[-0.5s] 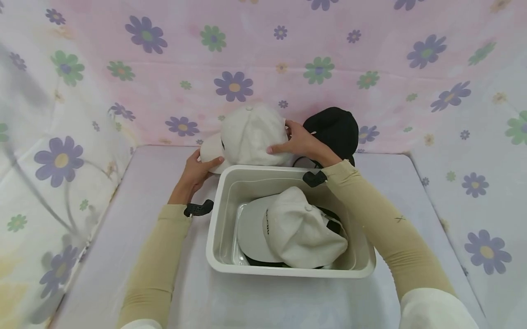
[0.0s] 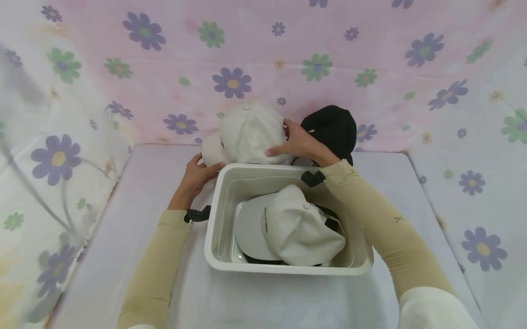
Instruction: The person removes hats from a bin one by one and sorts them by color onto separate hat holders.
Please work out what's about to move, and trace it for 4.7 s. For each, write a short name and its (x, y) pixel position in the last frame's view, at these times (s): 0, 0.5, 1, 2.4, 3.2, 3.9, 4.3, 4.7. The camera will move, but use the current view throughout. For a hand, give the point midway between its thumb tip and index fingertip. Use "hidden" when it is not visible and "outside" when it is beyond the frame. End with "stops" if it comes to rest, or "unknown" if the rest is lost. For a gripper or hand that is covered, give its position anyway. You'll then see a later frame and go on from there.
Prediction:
left hand: (210, 157) (199, 163) (185, 159) (319, 178) (311, 214) (312, 212) (312, 208) (312, 202)
right hand: (267, 136) (270, 137) (284, 134) (327, 236) (335, 239) unknown

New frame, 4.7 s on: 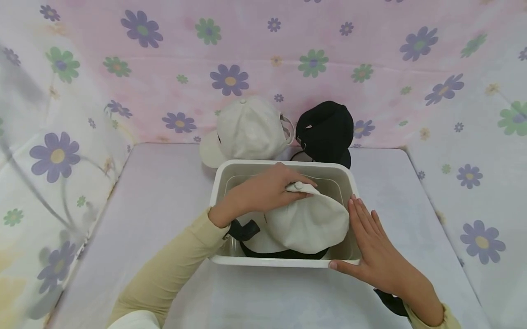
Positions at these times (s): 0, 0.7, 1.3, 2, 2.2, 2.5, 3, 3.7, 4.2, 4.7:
white baseball cap with dark lettering: (296, 219) (276, 140) (246, 102) (250, 122) (249, 124) (248, 125) (247, 126) stops
left hand: (309, 196) (270, 97) (242, 67) (248, 104) (251, 104) (255, 103) (247, 97) (211, 87) (188, 121) (189, 140)

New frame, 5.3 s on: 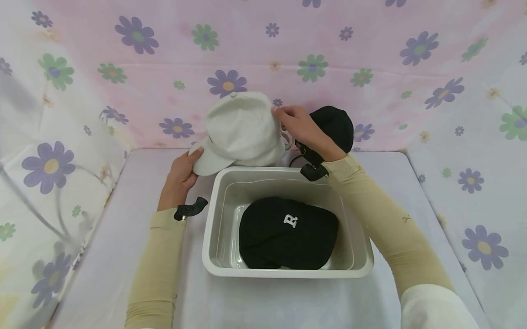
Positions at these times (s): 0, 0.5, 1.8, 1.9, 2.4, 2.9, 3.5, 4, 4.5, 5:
white baseball cap with dark lettering: (240, 129) (238, 126) (242, 135) (242, 134) (243, 135) (244, 137) stops
left hand: (196, 145) (189, 128) (201, 148) (201, 147) (199, 142) (201, 147) (204, 153) (206, 153) (203, 148) (203, 150)
right hand: (268, 115) (268, 94) (260, 129) (262, 130) (263, 131) (264, 137) (265, 138) (265, 138) (265, 143) (267, 142)

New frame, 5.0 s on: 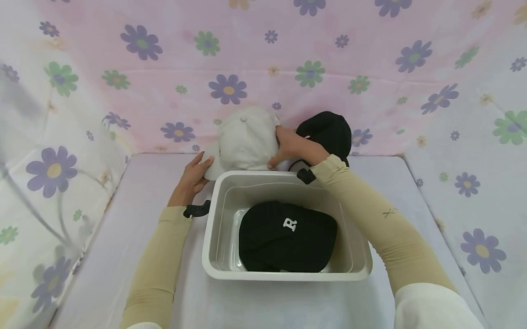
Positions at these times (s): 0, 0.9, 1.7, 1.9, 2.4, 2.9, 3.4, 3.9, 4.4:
left hand: (203, 153) (197, 164) (192, 170) (196, 172) (226, 205) (236, 212) (235, 212) unknown
right hand: (265, 146) (268, 143) (279, 179) (276, 201) (257, 230) (257, 241) (260, 232) (256, 226) (242, 232)

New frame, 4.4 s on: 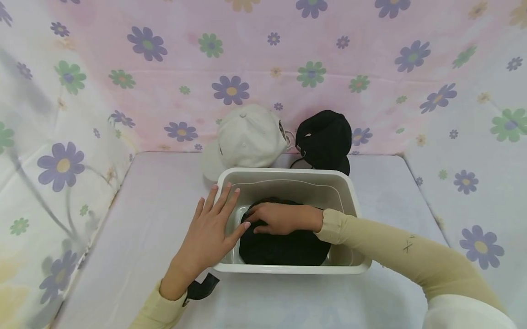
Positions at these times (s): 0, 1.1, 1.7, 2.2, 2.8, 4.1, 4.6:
black baseball cap with white R: (286, 236) (286, 236) (288, 235) (287, 233) (285, 231) (290, 209) (320, 162)
right hand: (244, 228) (244, 222) (244, 220) (248, 213) (264, 209) (303, 175) (342, 126)

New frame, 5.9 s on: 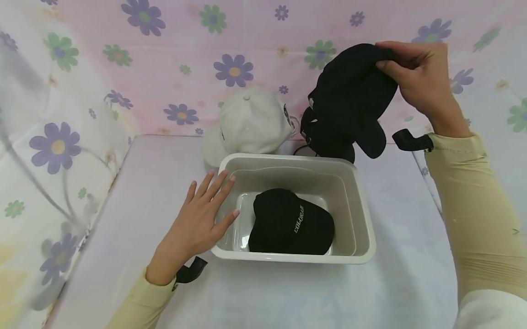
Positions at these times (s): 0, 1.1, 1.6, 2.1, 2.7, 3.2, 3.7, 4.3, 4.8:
black baseball cap with white R: (351, 96) (334, 127) (335, 128) (333, 127) (336, 128) stops
right hand: (371, 55) (320, 98) (320, 106) (325, 103) (361, 93) (381, 113) (363, 133) (362, 140) (367, 139)

